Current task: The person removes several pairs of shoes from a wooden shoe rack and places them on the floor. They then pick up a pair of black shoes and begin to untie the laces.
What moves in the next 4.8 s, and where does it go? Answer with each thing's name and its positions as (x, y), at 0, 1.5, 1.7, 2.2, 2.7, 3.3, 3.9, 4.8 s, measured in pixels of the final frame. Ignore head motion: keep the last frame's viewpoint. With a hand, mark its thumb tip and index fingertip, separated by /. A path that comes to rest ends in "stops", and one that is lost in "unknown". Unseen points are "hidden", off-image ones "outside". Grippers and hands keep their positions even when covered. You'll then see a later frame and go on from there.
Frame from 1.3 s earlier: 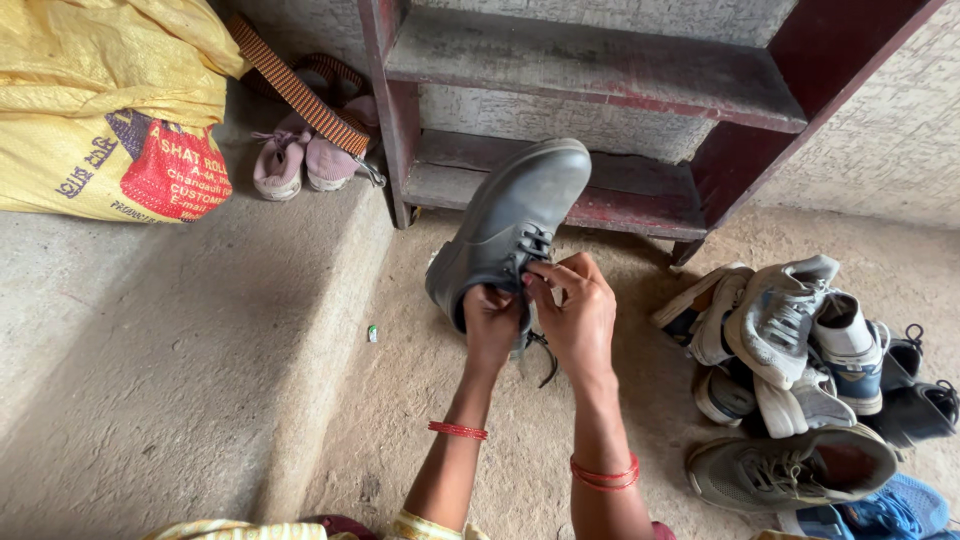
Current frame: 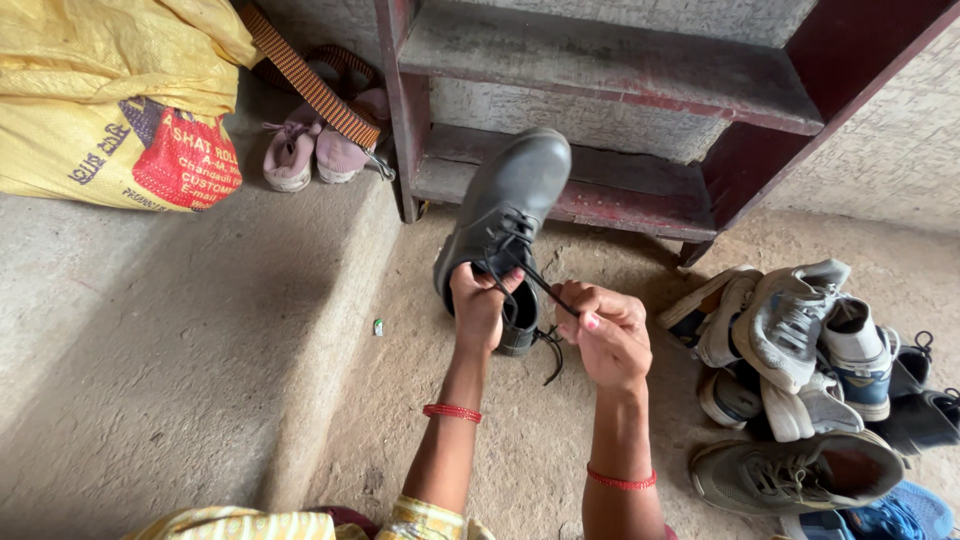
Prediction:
black leather shoe: (507, 214) (520, 227) (498, 212) (517, 226) (513, 236) (457, 228) (473, 228) (468, 235)
black shoelace: (535, 276) (533, 301) (499, 246) (535, 252) (540, 261) (522, 268) (488, 251) (520, 265)
left hand: (522, 272)/(506, 256) (492, 261)/(494, 279) (473, 248)/(483, 262) (511, 273)/(515, 287) (516, 279)/(524, 287) (461, 267)/(468, 285) (470, 274)/(476, 281) (456, 271)/(461, 297)
right hand: (587, 306)/(568, 328) (545, 352)/(538, 361) (541, 344)/(528, 339) (550, 274)/(553, 264) (564, 276)/(554, 284) (608, 282)/(609, 282) (544, 284)/(541, 277) (605, 311)/(593, 303)

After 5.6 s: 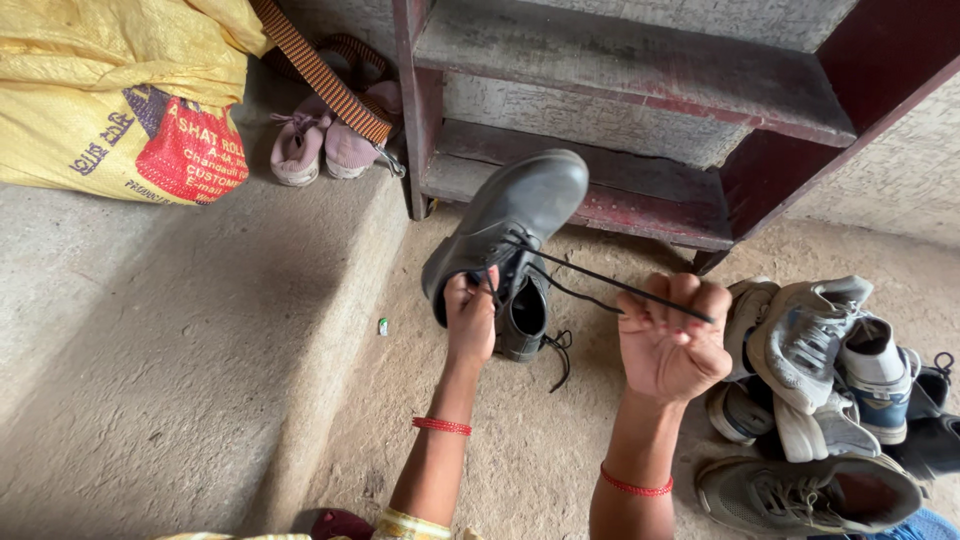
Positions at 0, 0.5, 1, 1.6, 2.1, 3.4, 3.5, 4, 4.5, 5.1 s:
black leather shoe: (502, 228) (500, 236) (510, 238) (519, 239) (535, 237) (516, 238) (523, 242) (526, 243) (505, 236) (527, 249)
black shoelace: (570, 270) (530, 263) (555, 278) (545, 267) (552, 279) (543, 269) (548, 264) (569, 258) (535, 266) (564, 267)
left hand: (490, 267)/(490, 292) (511, 282)/(513, 284) (516, 285)/(519, 283) (512, 282)/(520, 285) (513, 280)/(520, 281) (519, 285)/(517, 284) (530, 289)/(527, 286) (526, 285)/(526, 280) (508, 281)/(508, 280) (533, 295)/(527, 294)
right hand: (691, 326)/(691, 344) (570, 280)/(567, 273) (575, 258)/(572, 257) (557, 265)/(555, 260) (590, 299)/(587, 302) (560, 266)/(568, 246) (554, 265)/(563, 247) (653, 255)/(645, 249) (623, 256)/(625, 234) (586, 257)/(579, 242)

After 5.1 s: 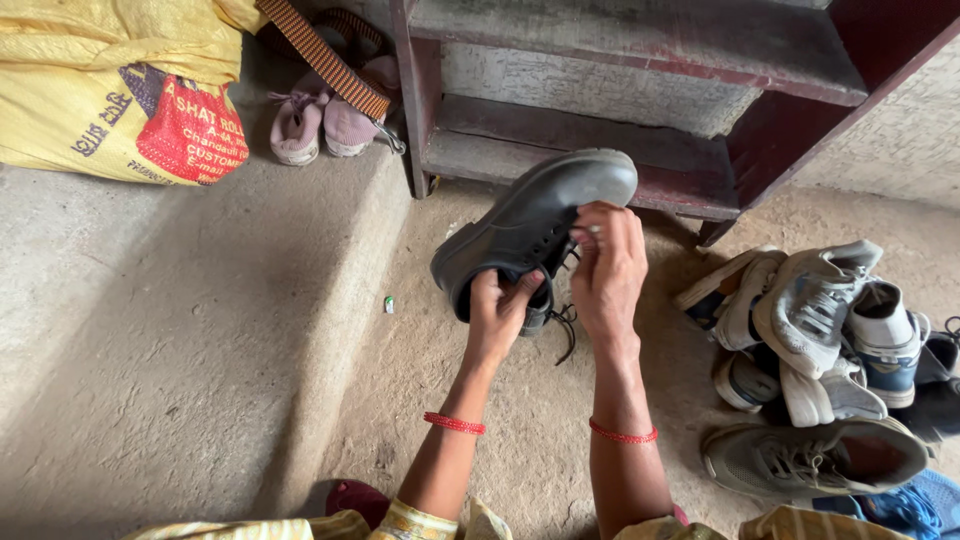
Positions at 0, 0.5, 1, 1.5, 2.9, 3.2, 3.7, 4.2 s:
black leather shoe: (531, 228) (533, 226) (547, 230) (542, 229) (533, 201) (529, 201) (486, 198) (506, 205)
black shoelace: (570, 246) (573, 250) (586, 250) (649, 241) (667, 244) (660, 249) (598, 239) (538, 358)
left hand: (538, 275)/(531, 275) (554, 283)/(550, 274) (564, 288)/(556, 284) (556, 288)/(545, 268) (518, 263)/(516, 251) (493, 256)/(493, 276) (445, 240)/(467, 242) (486, 253)/(494, 249)
right hand: (592, 235)/(585, 220) (603, 229)/(591, 220) (622, 224)/(614, 227) (707, 203)/(699, 200) (721, 222)/(721, 227) (684, 229)/(686, 228) (625, 242)/(624, 232) (549, 236)/(550, 228)

